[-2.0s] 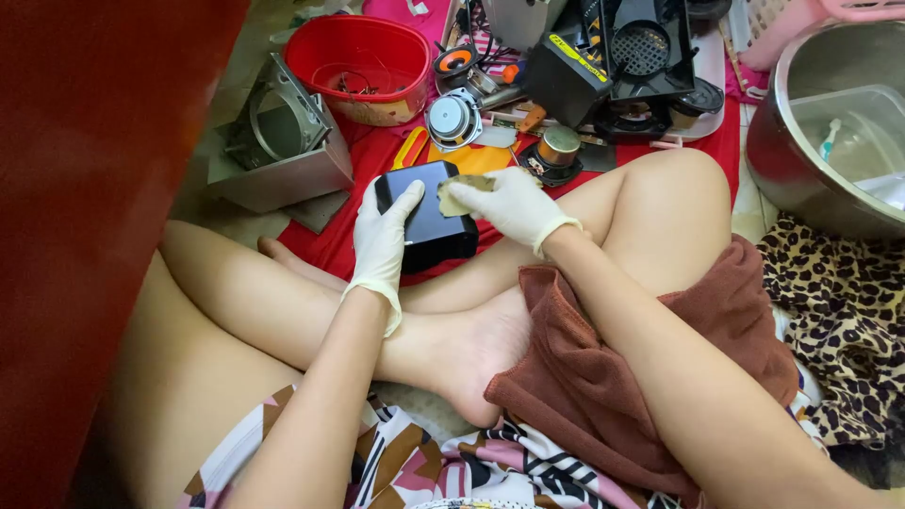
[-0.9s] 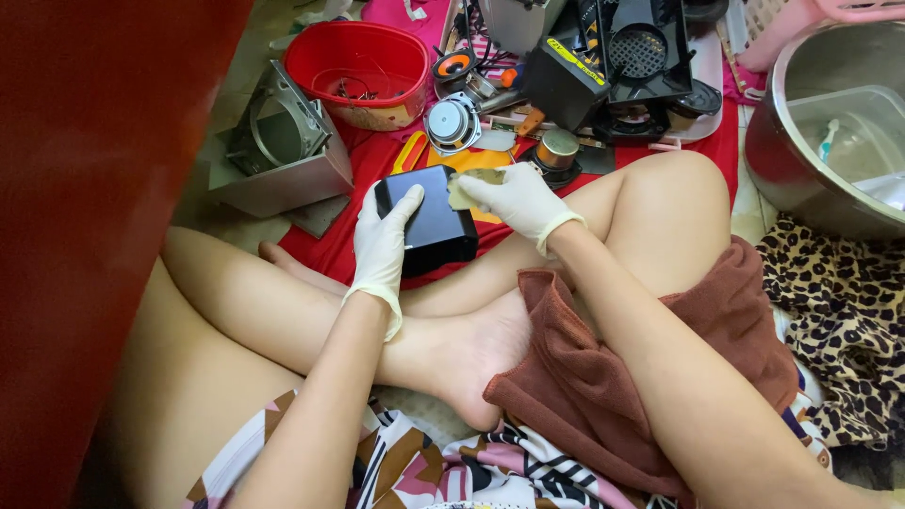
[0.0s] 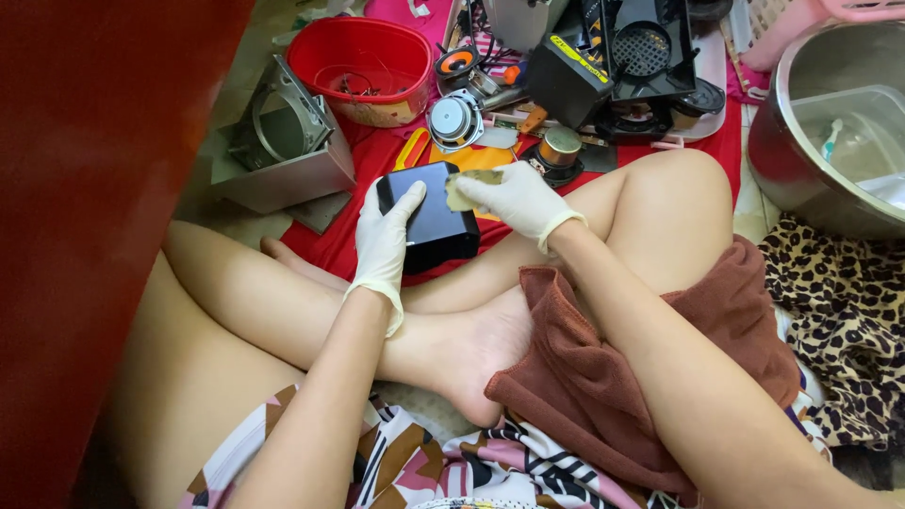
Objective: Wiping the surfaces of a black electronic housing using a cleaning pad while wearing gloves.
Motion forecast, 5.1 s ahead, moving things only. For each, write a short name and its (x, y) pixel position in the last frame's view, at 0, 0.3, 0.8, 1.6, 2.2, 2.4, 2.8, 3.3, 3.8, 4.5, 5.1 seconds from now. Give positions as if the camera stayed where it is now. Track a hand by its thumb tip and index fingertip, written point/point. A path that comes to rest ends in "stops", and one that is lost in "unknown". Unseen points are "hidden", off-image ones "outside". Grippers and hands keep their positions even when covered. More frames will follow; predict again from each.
yellowish cleaning pad: (470, 188) (471, 187) (469, 187) (486, 167) (478, 174) (477, 173) (482, 167) (479, 172) (476, 176) (472, 186) (474, 186)
left hand: (431, 176)/(387, 171) (430, 176)/(387, 172) (429, 177)/(385, 170) (443, 190)/(403, 164) (442, 189)/(401, 164) (443, 188)/(402, 163) (441, 189)/(402, 163) (442, 195)/(394, 159) (443, 190)/(398, 154) (435, 187)/(396, 159) (436, 188)/(398, 160)
right hand: (450, 184)/(466, 201) (449, 183)/(467, 199) (449, 185)/(467, 203) (474, 155)/(488, 178) (464, 172)/(480, 189) (462, 170)/(479, 192) (468, 159)/(481, 182) (465, 166)/(481, 188) (462, 171)/(476, 189) (458, 186)/(477, 200) (452, 186)/(474, 200)

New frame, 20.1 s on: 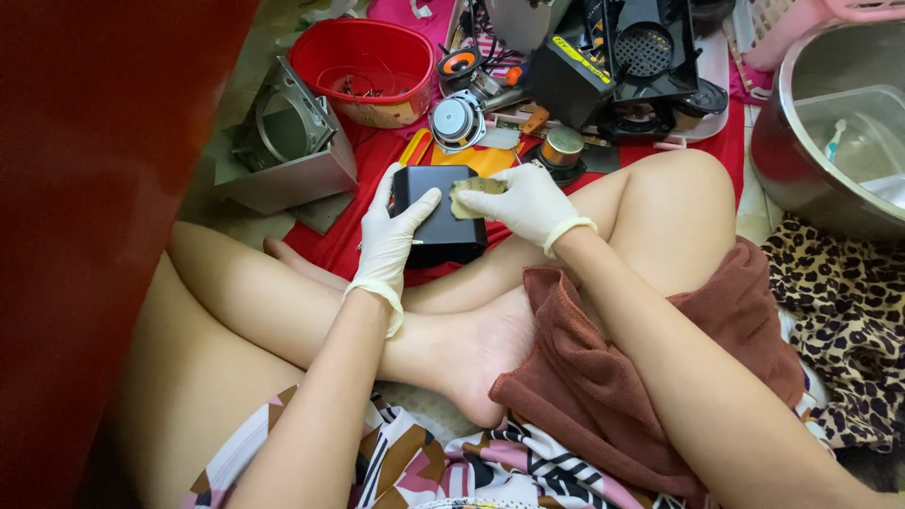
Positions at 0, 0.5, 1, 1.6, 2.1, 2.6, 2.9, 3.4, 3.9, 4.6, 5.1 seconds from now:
black plastic speaker housing: (441, 215) (439, 215) (441, 215) (450, 206) (443, 205) (424, 225) stops
yellowish cleaning pad: (472, 195) (473, 183) (470, 178) (481, 171) (466, 181) (448, 219) (449, 211) (457, 190) (453, 207) (456, 215) (459, 219)
left hand: (440, 187)/(400, 161) (440, 188)/(399, 160) (440, 188)/(388, 170) (502, 216)/(395, 170) (468, 256)/(426, 176) (421, 279)/(436, 173) (447, 183)/(417, 143) (399, 172)/(390, 187) (393, 172)/(393, 162) stops
right hand: (462, 198)/(481, 204) (461, 188)/(482, 170) (450, 176)/(464, 169) (461, 165)/(479, 168) (446, 182)/(459, 158) (433, 220)/(437, 166) (435, 209)/(443, 177) (441, 190)/(451, 179) (443, 205)/(452, 181) (445, 213)/(452, 177) (446, 220)/(450, 176)

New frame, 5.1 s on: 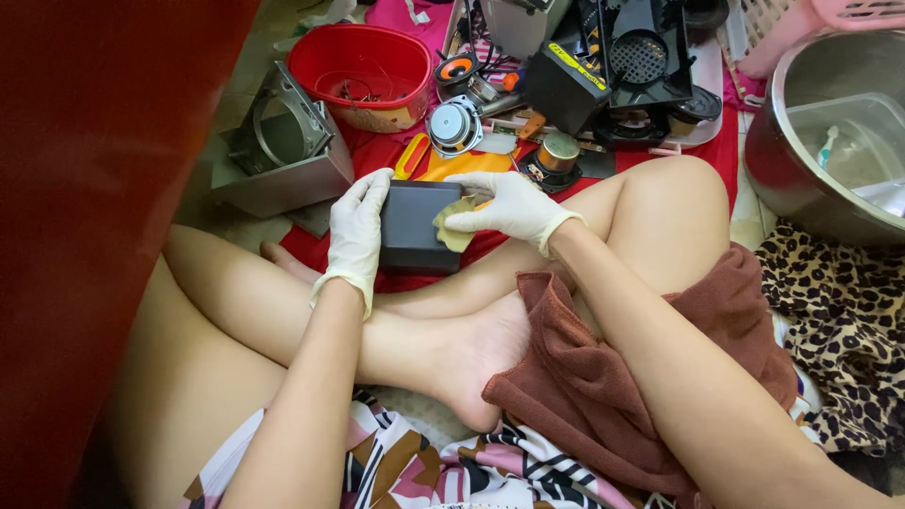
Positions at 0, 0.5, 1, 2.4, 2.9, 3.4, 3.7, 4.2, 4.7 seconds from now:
yellowish cleaning pad: (457, 223) (447, 207) (451, 197) (446, 193) (441, 203) (447, 191) (446, 196) (435, 204) (467, 191)
left hand: (387, 176)/(390, 169) (390, 178)/(393, 169) (389, 177)/(392, 169) (389, 176)/(391, 171) (390, 174)/(390, 169) (390, 175)/(390, 169) (390, 176)/(390, 171) (389, 175)/(387, 170) (475, 224)/(461, 170)
right hand: (443, 224)/(447, 181) (438, 207)/(451, 186) (443, 191)/(457, 186) (437, 189)/(455, 188) (432, 199)/(450, 193) (437, 186)/(454, 187) (435, 190)/(450, 189) (427, 200)/(450, 191) (445, 205)/(453, 192)

